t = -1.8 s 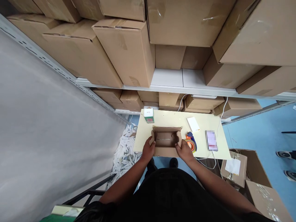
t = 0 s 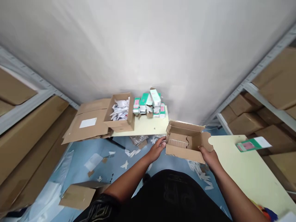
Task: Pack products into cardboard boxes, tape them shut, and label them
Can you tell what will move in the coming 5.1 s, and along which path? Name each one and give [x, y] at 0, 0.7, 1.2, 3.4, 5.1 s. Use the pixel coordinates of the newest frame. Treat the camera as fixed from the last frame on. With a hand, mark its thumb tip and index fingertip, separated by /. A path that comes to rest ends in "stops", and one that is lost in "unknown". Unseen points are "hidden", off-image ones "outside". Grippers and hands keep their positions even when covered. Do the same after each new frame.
small brown cardboard shipping box: [186, 142] [144, 134] [144, 122] [244, 162] [249, 161]
green and white product box: [252, 144] [252, 144] [252, 144] [252, 144] [250, 163]
wad of crumpled white packing paper: hidden hidden [112, 110] [252, 151] outside
left hand: [165, 142]/[166, 138] [115, 117]/[115, 114] [113, 114]/[114, 114] [229, 144]/[232, 145] [259, 142]/[253, 139]
right hand: [199, 146]/[200, 144] [154, 134]/[157, 134] [152, 122]/[155, 122] [248, 181]/[246, 182] unknown

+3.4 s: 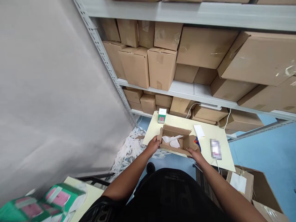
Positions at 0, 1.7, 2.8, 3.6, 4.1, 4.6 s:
small brown cardboard shipping box: [176, 141] [176, 135] [176, 135] [175, 137] [179, 137] [159, 163]
green and white product box: [162, 116] [177, 133] [173, 140] [174, 141] [174, 142] [157, 160]
wad of crumpled white packing paper: [172, 141] [178, 120] [178, 120] [172, 123] [189, 129] [161, 202]
left hand: [161, 142]/[162, 138] [167, 124]/[163, 124] [163, 139]/[161, 134] [164, 136]/[164, 135] [166, 142]/[165, 142] [146, 182]/[148, 181]

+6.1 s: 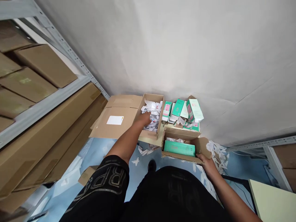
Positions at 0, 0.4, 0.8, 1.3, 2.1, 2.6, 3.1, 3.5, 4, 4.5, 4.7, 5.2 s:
small brown cardboard shipping box: [184, 146] [174, 144] [174, 144] [174, 144] [206, 164] outside outside outside outside outside outside outside
green and white product box: [179, 148] [170, 146] [170, 146] [170, 146] [199, 165] outside outside outside outside hidden hidden hidden
wad of crumpled white packing paper: [176, 140] [169, 138] [169, 138] [170, 139] [204, 158] outside outside outside hidden hidden hidden hidden
small piece of crumpled white packing paper: hidden hidden [147, 114] [151, 114] [195, 154] [272, 219] outside outside hidden hidden hidden hidden
left hand: [151, 122]/[151, 114] [149, 119]/[151, 118] [145, 115]/[146, 115] [146, 116]/[147, 118] [189, 149]/[193, 142] [272, 215]/[268, 193] outside outside outside outside outside outside
right hand: [198, 154]/[197, 154] [184, 153]/[185, 154] unknown

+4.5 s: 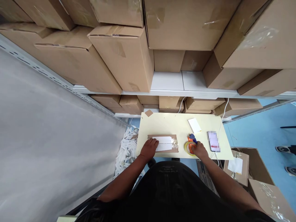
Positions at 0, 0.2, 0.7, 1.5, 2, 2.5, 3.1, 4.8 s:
small brown cardboard shipping box: [163, 144] [163, 144] [162, 144] [157, 148] [156, 147] [160, 145] [159, 146] [163, 143]
blue and orange tape dispenser with tape roll: [191, 144] [189, 142] [190, 139] [161, 141] [160, 143] [161, 144] [160, 142] [186, 145]
left hand: [155, 145]/[158, 143] [156, 143]/[158, 141] [156, 139]/[157, 141] [153, 141]/[155, 143] [144, 141]/[146, 144] [148, 143]/[149, 145] [159, 153]/[153, 138] [155, 152]/[147, 141]
right hand: [192, 145]/[196, 144] [190, 142]/[193, 142] [194, 141]/[195, 139] [165, 146]/[162, 137] [166, 149]/[162, 140] [166, 150]/[162, 140] [166, 149]/[160, 137] [189, 145]/[191, 143]

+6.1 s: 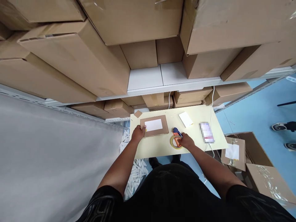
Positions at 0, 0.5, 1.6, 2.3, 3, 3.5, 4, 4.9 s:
small brown cardboard shipping box: [154, 126] [155, 124] [154, 126] [152, 126] [155, 132] [157, 129] stops
blue and orange tape dispenser with tape roll: [176, 139] [180, 138] [182, 145] [168, 148] [169, 130] [174, 156] [175, 136] [172, 131]
left hand: [145, 126]/[142, 127] [178, 125]/[176, 135] [171, 121]/[170, 121] [168, 120]/[170, 120] [159, 149]/[156, 133] [165, 141]/[157, 129] [154, 140]/[150, 125] [158, 148]/[156, 135]
right hand: [178, 139]/[181, 137] [186, 139]/[185, 134] [186, 146]/[185, 140] [172, 147]/[172, 143] [171, 130]/[172, 126] [176, 156]/[176, 152] [177, 137]/[176, 133] [174, 134]/[175, 131]

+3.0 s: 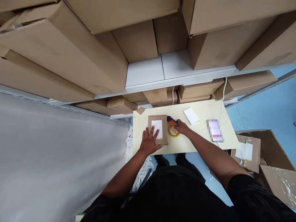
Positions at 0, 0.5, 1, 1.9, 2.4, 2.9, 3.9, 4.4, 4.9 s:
small brown cardboard shipping box: [158, 130] [160, 126] [157, 124] [159, 125] [154, 124] [150, 134] [152, 130] stops
blue and orange tape dispenser with tape roll: [173, 127] [177, 154] [178, 134] [176, 128] [174, 147] [174, 136] [171, 152] [172, 109] [153, 71]
left hand: [161, 147]/[158, 131] [167, 140]/[159, 126] [156, 138]/[152, 122] [160, 147]/[159, 133] [166, 138]/[158, 123] [155, 148]/[158, 133] [161, 139]/[158, 126] [154, 138]/[153, 131] [143, 148]/[142, 140]
right hand: [175, 127]/[176, 124] [179, 155]/[179, 150] [180, 135]/[180, 131] [177, 132]/[179, 128] [176, 148]/[176, 143] [175, 137]/[175, 133] [172, 150]/[170, 146] [173, 112]/[173, 106] [151, 73]/[156, 69]

